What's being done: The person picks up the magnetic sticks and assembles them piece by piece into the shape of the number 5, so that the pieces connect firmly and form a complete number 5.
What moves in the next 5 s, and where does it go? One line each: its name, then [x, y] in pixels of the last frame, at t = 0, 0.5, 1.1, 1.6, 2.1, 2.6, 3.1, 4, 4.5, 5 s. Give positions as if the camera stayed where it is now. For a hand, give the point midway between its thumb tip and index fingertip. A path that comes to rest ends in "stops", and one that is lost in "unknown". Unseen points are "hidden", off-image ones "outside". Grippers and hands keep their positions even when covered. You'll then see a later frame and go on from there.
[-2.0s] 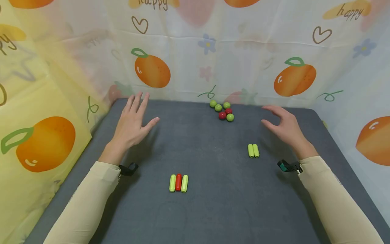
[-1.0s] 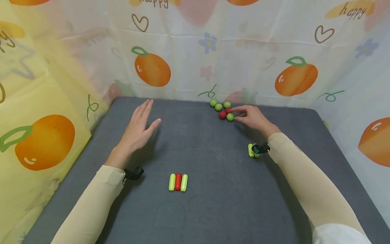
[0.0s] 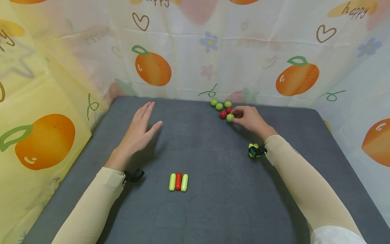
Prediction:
green magnetic ball: [230, 118] [226, 123] [224, 127] stops
lime green magnetic stick: [185, 183] [185, 183] [185, 183] [188, 181] [193, 180] [195, 148] [202, 130] [208, 125] [213, 125] [215, 125]
left hand: [155, 112] [168, 143] [180, 184] [182, 186] [188, 183] [192, 151] [199, 132] [206, 126] [211, 125] [212, 126]
right hand: [226, 118] [220, 122] [220, 128] stops

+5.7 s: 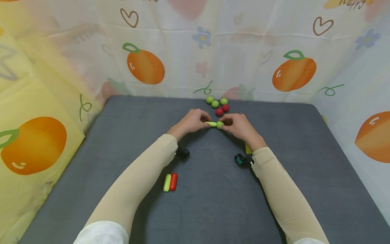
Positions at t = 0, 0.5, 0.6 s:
left hand: [207, 124] [204, 108] [204, 105]

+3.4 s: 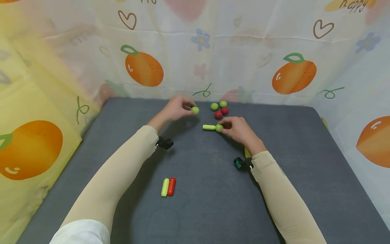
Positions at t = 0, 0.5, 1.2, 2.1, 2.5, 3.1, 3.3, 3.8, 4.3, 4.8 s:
green magnetic ball: [195, 110] [195, 122] [198, 127] stops
lime green magnetic stick: hidden hidden hidden [253, 151] [253, 151] [253, 151] [253, 152] [253, 151] [253, 150] [252, 142]
left hand: [193, 111] [193, 122] [196, 128] stops
right hand: [214, 128] [214, 128] [214, 128] [220, 125] [238, 129] [248, 149] [248, 151] [248, 151] [248, 150] [247, 143]

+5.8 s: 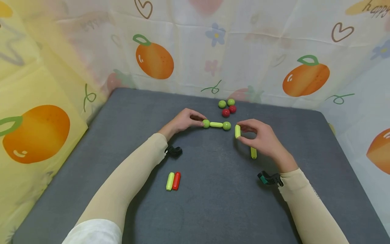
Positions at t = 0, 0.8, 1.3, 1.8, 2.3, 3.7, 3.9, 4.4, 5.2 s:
lime green magnetic stick: [238, 131] [219, 132] [209, 135] [205, 133] stops
right hand: [233, 132] [216, 133] [205, 134] [201, 132] [201, 132] [200, 132] [200, 133] [202, 130] [226, 105]

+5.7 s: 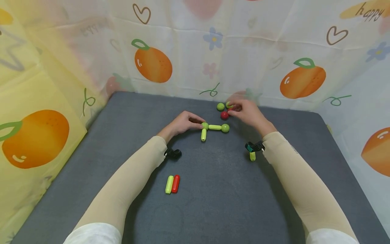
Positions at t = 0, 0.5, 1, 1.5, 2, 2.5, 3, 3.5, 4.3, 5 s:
red magnetic ball: [224, 116] [224, 116] [225, 118] [226, 119] [228, 117] [226, 122] [226, 128] [220, 135] [211, 144] [204, 145]
right hand: [224, 110] [220, 114] [221, 118] [222, 118] [224, 117] [223, 122] [223, 127] [217, 135] [208, 143] [201, 145]

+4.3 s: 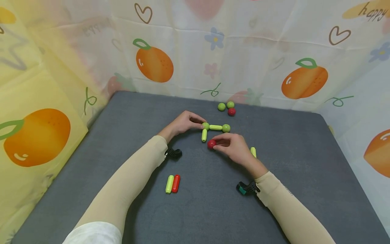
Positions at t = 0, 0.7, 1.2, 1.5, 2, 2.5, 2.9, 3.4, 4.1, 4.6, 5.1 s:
red magnetic ball: [211, 144] [205, 145] stops
lime green magnetic stick: [254, 152] [254, 152] [254, 152] [254, 152] [254, 152] [254, 152] [254, 152] [253, 154] [250, 153] [242, 149] [230, 146]
left hand: [202, 125] [202, 125] [202, 125] [201, 125] [196, 123] [198, 139] [197, 143] stops
right hand: [209, 143] [202, 145] [200, 145] [200, 144] [217, 136] [244, 135] [251, 144] [249, 156] [246, 155] [238, 151] [226, 147]

